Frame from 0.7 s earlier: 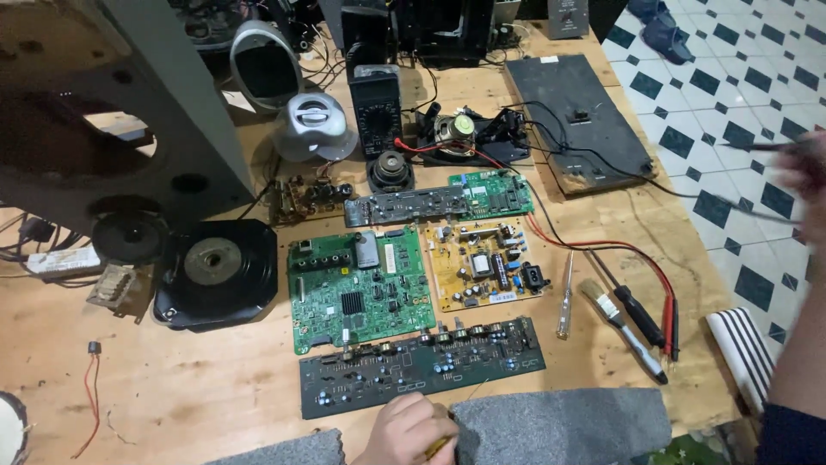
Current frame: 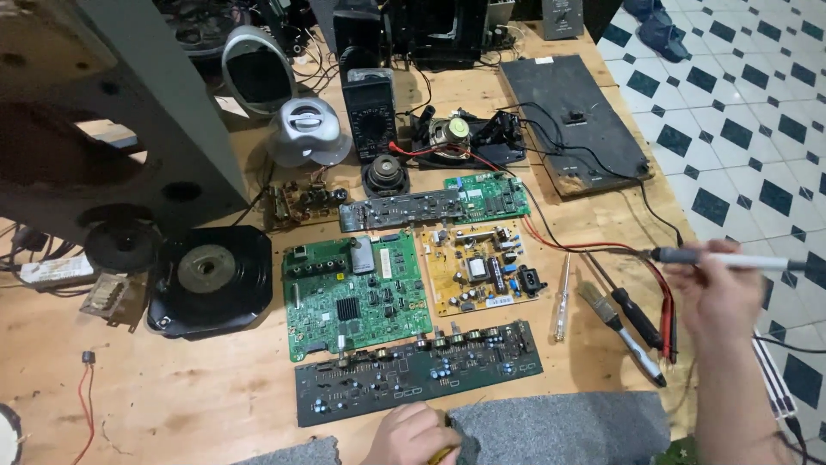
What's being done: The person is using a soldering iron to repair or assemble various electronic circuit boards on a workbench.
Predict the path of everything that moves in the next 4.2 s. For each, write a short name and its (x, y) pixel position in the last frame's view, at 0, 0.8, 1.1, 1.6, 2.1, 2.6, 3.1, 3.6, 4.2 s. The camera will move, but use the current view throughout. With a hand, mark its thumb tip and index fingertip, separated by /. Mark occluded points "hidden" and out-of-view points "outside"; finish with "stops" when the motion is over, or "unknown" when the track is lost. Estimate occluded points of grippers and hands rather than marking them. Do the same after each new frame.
grey and white soldering iron: (710, 258) (673, 271) (635, 275) (638, 280) (676, 269) (643, 270) (656, 260) (641, 258) (634, 258)
yellow solder wire spool: (441, 455) (441, 451) (440, 449) (438, 451) (436, 453) (435, 452) (436, 451) (434, 451) (415, 428)
left hand: (460, 436)/(461, 446) (460, 437)/(462, 439) (459, 435)/(460, 438) (459, 440)/(459, 439) (458, 440)/(461, 443) (454, 439)/(456, 440) (453, 441)/(456, 437) (453, 438)/(456, 438) (429, 416)/(432, 410)
right hand: (706, 252)/(703, 246) (785, 367)/(759, 347) (729, 395)/(703, 398) (625, 328)/(648, 316) (673, 306)/(674, 282) (651, 309)/(647, 287) (656, 294)/(658, 269) (645, 299)/(660, 271) (505, 432)/(505, 428)

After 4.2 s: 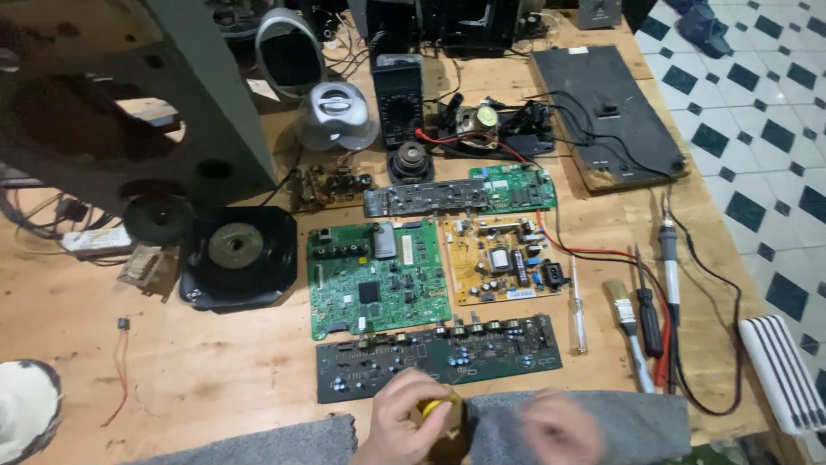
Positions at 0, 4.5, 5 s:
yellow solder wire spool: (435, 412) (154, 365) (154, 365)
small paintbrush: (630, 329) (623, 315) (653, 325)
right hand: (525, 423)/(525, 418) (625, 343)/(646, 313) (662, 348)/(664, 319)

